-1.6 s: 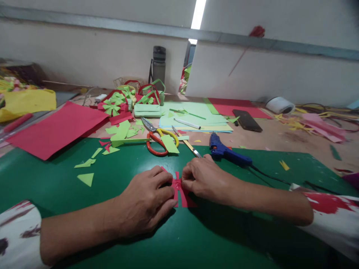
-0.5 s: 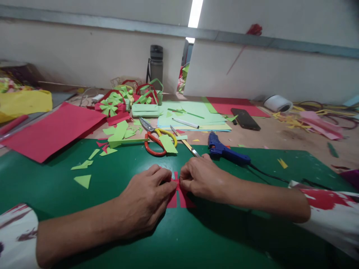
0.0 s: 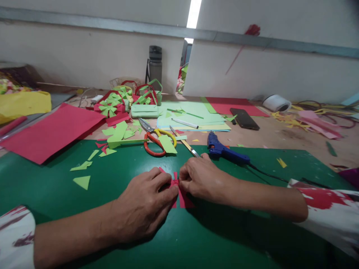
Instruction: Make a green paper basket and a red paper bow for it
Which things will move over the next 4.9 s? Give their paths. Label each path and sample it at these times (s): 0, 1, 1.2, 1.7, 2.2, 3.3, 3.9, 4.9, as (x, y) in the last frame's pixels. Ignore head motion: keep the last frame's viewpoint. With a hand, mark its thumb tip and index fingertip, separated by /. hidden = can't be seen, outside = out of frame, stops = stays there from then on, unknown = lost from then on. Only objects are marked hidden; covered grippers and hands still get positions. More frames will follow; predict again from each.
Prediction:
left hand: (173, 202)/(176, 199) (173, 203)/(176, 198) (174, 203)/(176, 198) (175, 202)/(176, 199) (175, 202)/(176, 198) (176, 204)/(176, 196) (169, 186)/(179, 185) (167, 193)/(166, 199)
right hand: (188, 183)/(191, 192) (185, 183)/(183, 185) (186, 180)/(184, 187) (187, 179)/(185, 185) (186, 178)/(184, 184) (185, 182)/(180, 180) (178, 223)/(178, 185) (180, 221)/(177, 185)

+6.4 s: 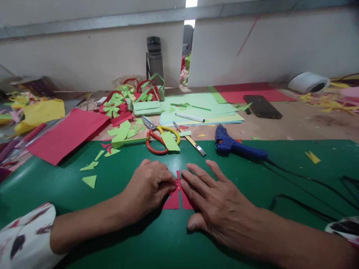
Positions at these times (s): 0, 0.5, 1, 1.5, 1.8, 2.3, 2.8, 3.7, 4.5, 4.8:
left hand: (175, 184)/(174, 189) (178, 186)/(174, 193) (177, 203)/(176, 200) (177, 212)/(177, 199) (177, 211)/(176, 200) (173, 206)/(174, 202) (152, 163)/(159, 165) (176, 176)/(179, 181) (178, 181)/(174, 182) (176, 178)/(175, 183)
right hand: (182, 225)/(180, 184) (182, 221)/(180, 185) (183, 222)/(180, 184) (183, 220)/(180, 183) (186, 219)/(177, 186) (185, 221)/(177, 189) (186, 216)/(179, 191) (185, 219)/(177, 189) stops

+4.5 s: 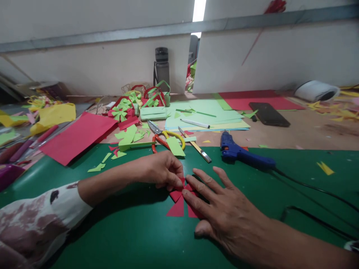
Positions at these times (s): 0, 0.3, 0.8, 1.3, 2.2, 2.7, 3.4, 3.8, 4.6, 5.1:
left hand: (183, 187)/(179, 188) (181, 184)/(179, 188) (183, 185)/(180, 191) (182, 187)/(182, 188) (184, 192)/(184, 199) (187, 189)/(184, 195) (180, 185)/(178, 189) (180, 184)/(177, 189) (180, 185)/(179, 188) (171, 213)/(180, 199)
right hand: (190, 228)/(182, 195) (189, 227)/(182, 196) (191, 226)/(182, 194) (190, 222)/(182, 194) (192, 220)/(180, 194) (193, 220)/(179, 193) (191, 222)/(182, 196) (190, 224)/(183, 196) (189, 225)/(182, 195) (192, 219)/(180, 192)

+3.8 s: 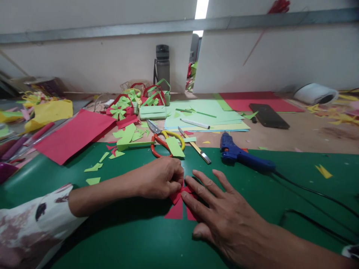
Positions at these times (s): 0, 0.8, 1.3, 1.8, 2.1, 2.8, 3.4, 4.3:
left hand: (179, 186)/(176, 191) (179, 187)/(178, 190) (170, 217)/(179, 202) (160, 178)/(163, 182) (177, 182)/(182, 185) (182, 192)/(179, 194) (184, 192)/(181, 192) (182, 188)/(179, 192)

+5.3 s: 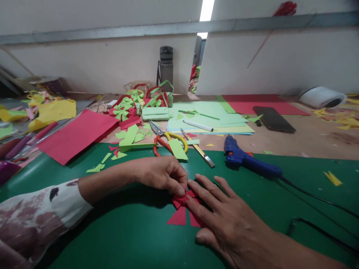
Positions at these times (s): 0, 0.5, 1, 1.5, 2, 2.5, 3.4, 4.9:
blue hot glue gun: (245, 159) (245, 159) (245, 159) (245, 159) (245, 159) (245, 159) (243, 159) (241, 218)
left hand: (185, 197)/(180, 197) (184, 193)/(180, 193) (180, 192)/(179, 192) (179, 192)/(178, 194) (178, 195)/(177, 191) (181, 260)/(184, 207) (179, 248)/(182, 208) (177, 246)/(176, 212)
right hand: (196, 226)/(182, 199) (197, 222)/(184, 198) (196, 222)/(183, 200) (195, 223)/(182, 198) (194, 226)/(183, 200) (193, 228)/(181, 198) (243, 172)/(243, 159) (264, 262)/(236, 217)

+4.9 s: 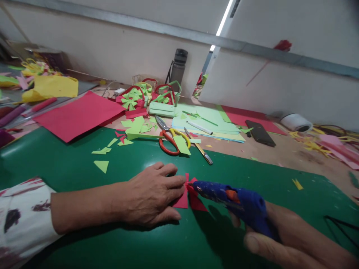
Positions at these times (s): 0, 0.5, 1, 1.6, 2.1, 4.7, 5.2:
blue hot glue gun: (238, 203) (233, 201) (233, 201) (233, 201) (230, 199) hidden hidden
right hand: (251, 236)/(231, 204) (242, 231)/(225, 200) unknown

